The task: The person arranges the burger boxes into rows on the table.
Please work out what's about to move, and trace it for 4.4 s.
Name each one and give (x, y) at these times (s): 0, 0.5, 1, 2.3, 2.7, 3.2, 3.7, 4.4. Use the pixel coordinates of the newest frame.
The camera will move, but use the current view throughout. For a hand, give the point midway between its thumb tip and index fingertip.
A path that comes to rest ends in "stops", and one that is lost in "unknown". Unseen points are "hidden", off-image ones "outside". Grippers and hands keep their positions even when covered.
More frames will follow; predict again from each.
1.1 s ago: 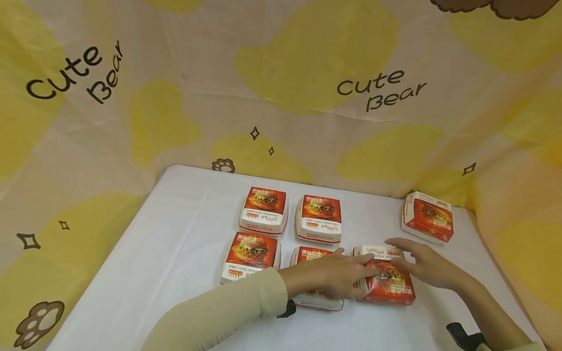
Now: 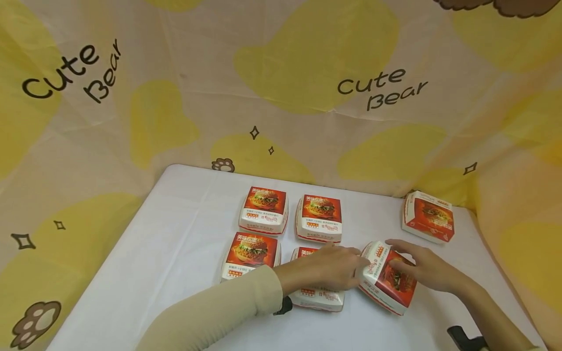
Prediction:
red and white burger box: (388, 277) (389, 278) (391, 280) (392, 288) stops
left hand: (363, 273) (366, 283) (370, 288) (376, 305) (376, 306) (379, 264) (370, 219) (370, 215)
right hand: (385, 254) (385, 259) (384, 252) (386, 269) (385, 269) (411, 229) (450, 205) (439, 213)

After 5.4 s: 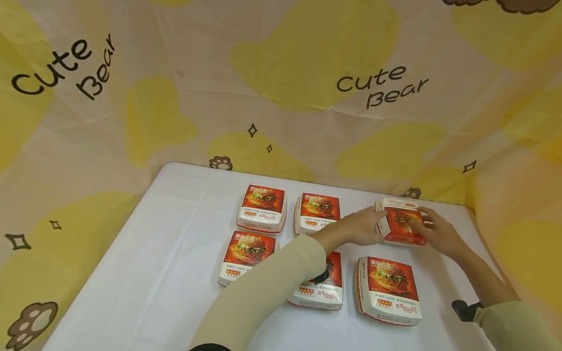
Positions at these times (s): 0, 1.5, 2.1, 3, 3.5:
red and white burger box: (400, 220) (386, 226) (386, 228) (382, 227) (381, 228)
left hand: (385, 225) (389, 246) (385, 241) (388, 241) (381, 238)
right hand: (411, 216) (395, 222) (391, 220) stops

